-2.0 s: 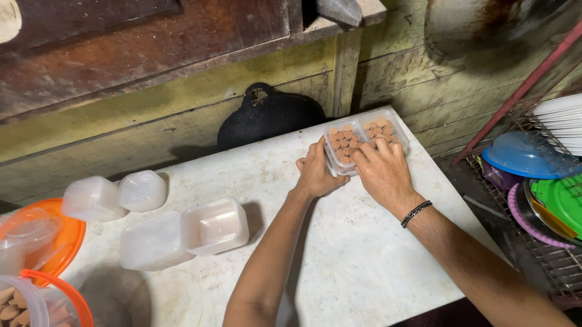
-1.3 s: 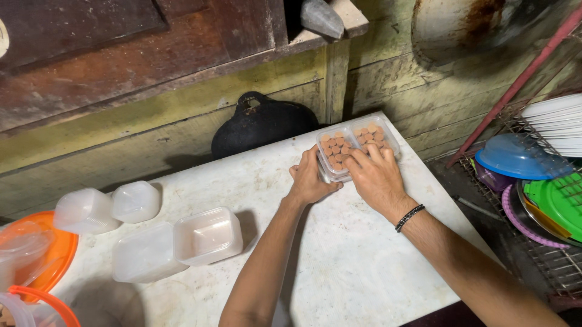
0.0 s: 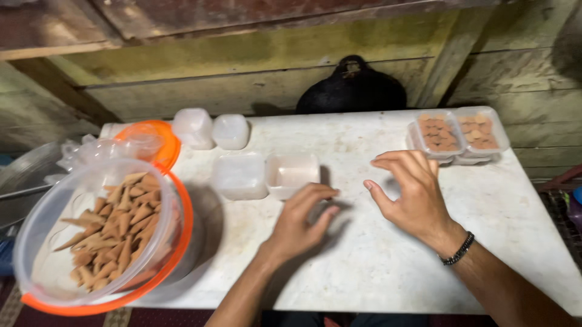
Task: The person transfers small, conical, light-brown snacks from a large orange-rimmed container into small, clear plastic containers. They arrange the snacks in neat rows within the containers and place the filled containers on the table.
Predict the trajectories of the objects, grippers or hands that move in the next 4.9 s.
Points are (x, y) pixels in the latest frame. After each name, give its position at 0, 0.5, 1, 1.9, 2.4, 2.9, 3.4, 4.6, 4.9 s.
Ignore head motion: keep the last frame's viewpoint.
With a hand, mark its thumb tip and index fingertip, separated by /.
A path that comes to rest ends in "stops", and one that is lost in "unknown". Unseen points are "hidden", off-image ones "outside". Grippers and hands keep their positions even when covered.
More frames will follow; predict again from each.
small clear plastic container: (293, 173) (291, 172) (292, 172) (305, 269) (300, 272) stops
light-brown cone snack: hidden hidden hidden hidden hidden hidden hidden (222, 303) (261, 255)
left hand: (336, 210)/(341, 194) (281, 201)/(262, 151) (282, 196)/(256, 141) (272, 267)/(272, 251) (207, 320)/(207, 291) (37, 238)/(48, 220) (87, 231)/(95, 227) (228, 325)/(224, 289) (267, 264)/(264, 244)
right hand: (370, 183)/(372, 167) (298, 194)/(291, 164) (296, 192)/(288, 161) (310, 300)/(303, 259) (274, 304)/(272, 258) (104, 237)/(93, 233) (135, 212)/(134, 211) (289, 270)/(283, 264) (299, 274)/(296, 271)

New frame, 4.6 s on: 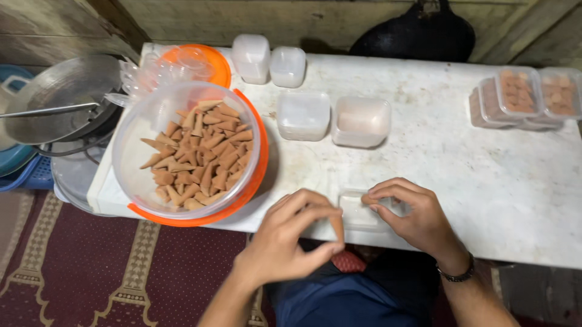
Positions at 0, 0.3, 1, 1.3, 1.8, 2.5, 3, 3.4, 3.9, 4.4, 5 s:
light-brown cone snack: (368, 198) (362, 207) hidden hidden hidden (344, 197) stops
light-brown cone snack: (337, 225) (329, 190) (339, 196) (339, 194) (346, 199) (362, 203) (353, 198) stops
left hand: (344, 243)/(338, 214) (336, 199)/(332, 181) (345, 206)/(343, 187) (345, 204)/(343, 187) (351, 207)/(349, 190) (355, 235)/(345, 179) (349, 229)/(344, 180) (349, 228)/(345, 179) (348, 228)/(345, 180) (348, 227)/(345, 180) (347, 237)/(343, 180)
right hand: (371, 205)/(367, 199) (365, 211)/(362, 207) (351, 201)/(352, 203) (352, 199)/(352, 199) (359, 207)/(357, 202) (367, 206)/(369, 205) (361, 196)/(359, 201) (364, 198)/(363, 200) (363, 194)/(365, 201) (360, 193)/(359, 201) (360, 195)/(364, 198)

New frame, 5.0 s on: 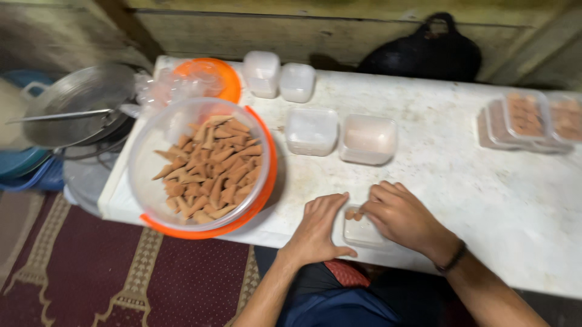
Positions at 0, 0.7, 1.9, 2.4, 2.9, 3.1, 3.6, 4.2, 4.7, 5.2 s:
light-brown cone snack: hidden hidden (187, 158) (193, 140) (194, 141) (194, 140) (216, 131) (380, 217) (365, 217) (365, 217)
light-brown cone snack: hidden hidden hidden hidden hidden hidden hidden (328, 202) (332, 208) (337, 212)
left hand: (350, 255)/(348, 198) (170, 174)/(176, 162) (174, 170)/(170, 158) (183, 173)/(188, 162) (193, 173)/(195, 168) (179, 161)/(185, 151) (180, 182)/(183, 168) (328, 207)/(325, 200) (332, 215)/(328, 207) (336, 218)/(333, 210)
right hand: (365, 214)/(369, 217) (204, 166)/(196, 162) (203, 161)/(192, 156) (209, 139)/(200, 135) (206, 142)/(200, 137) (208, 142)/(200, 137) (226, 135)/(217, 125) (389, 221)/(388, 212) (372, 220)/(374, 218) (372, 218)/(374, 216)

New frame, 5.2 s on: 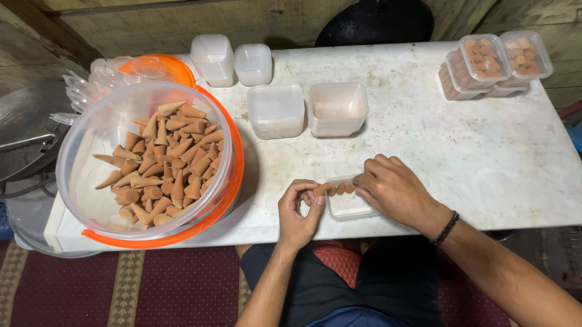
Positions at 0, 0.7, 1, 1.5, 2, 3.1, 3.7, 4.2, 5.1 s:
small clear plastic container: (351, 199) (351, 199) (351, 199) (352, 200) (352, 200) (353, 199) (353, 199) (355, 199) (294, 235)
light-brown cone snack: (321, 189) (356, 182) (364, 187) (359, 188) stops
left hand: (322, 196)/(317, 187) (357, 228)/(329, 171) (357, 225)/(336, 171) (348, 220)/(336, 170) (348, 220)/(336, 169) (350, 221)/(336, 170) (349, 221)/(335, 169) (349, 221)/(335, 170) (237, 271)/(232, 246)
right hand: (359, 188)/(360, 185) (368, 184)/(367, 182) (370, 188)/(371, 186) (364, 186)/(369, 187) (367, 184)/(370, 185) (370, 185)/(371, 182) (367, 183)/(368, 184) (371, 188)/(380, 177) (168, 132)/(159, 131)

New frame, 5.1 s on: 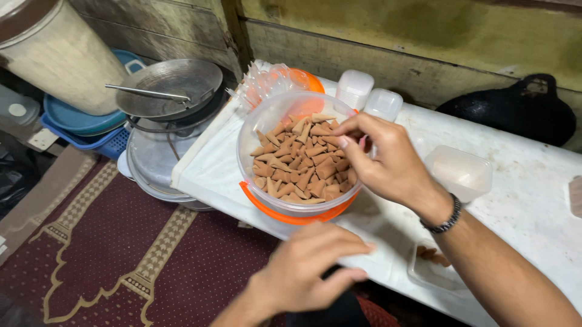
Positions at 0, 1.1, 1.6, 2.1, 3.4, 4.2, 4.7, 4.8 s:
left hand: (368, 273)/(370, 250) (284, 182)/(292, 173) (293, 147)/(292, 146) (267, 140)/(286, 127) (273, 156)/(287, 142) (290, 151)/(292, 144) (302, 132)/(301, 123) (301, 132)/(303, 122)
right hand: (342, 139)/(334, 135) (320, 135)/(310, 136) (319, 137)/(308, 137) (337, 116)/(321, 93) (325, 131)/(307, 121) (321, 131)/(308, 122) (314, 138)/(310, 121) (315, 137)/(311, 123)

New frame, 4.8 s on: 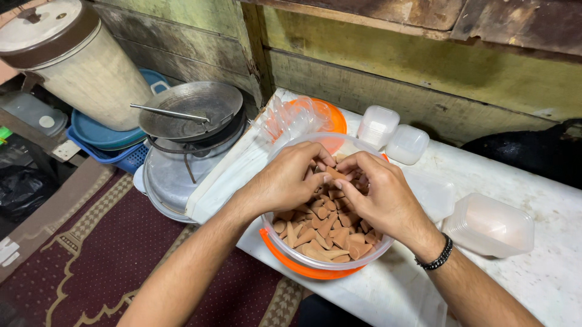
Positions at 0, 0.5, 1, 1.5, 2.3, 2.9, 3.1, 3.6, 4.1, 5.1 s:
light-brown cone snack: (336, 174) (340, 168) (340, 169) (339, 170) (357, 151) (357, 152) (355, 153) (458, 235) outside (452, 323)
light-brown cone snack: hidden hidden hidden hidden hidden hidden hidden (430, 268) (445, 278) (447, 286)
left hand: (328, 177)/(330, 166) (294, 186)/(304, 176) (300, 187)/(302, 183) (299, 177)/(301, 176) (334, 198)/(330, 187) (353, 221)/(340, 212) (347, 214)/(337, 202) (416, 276)/(428, 260) (440, 284)/(446, 273) (445, 291)/(450, 281)
right hand: (342, 183)/(339, 168) (350, 176)/(347, 165) (349, 177)/(346, 165) (349, 177)/(345, 167) (365, 160)/(367, 148) (365, 159)/(367, 148) (363, 160)/(364, 149) (467, 244)/(468, 228) outside outside/(463, 323)

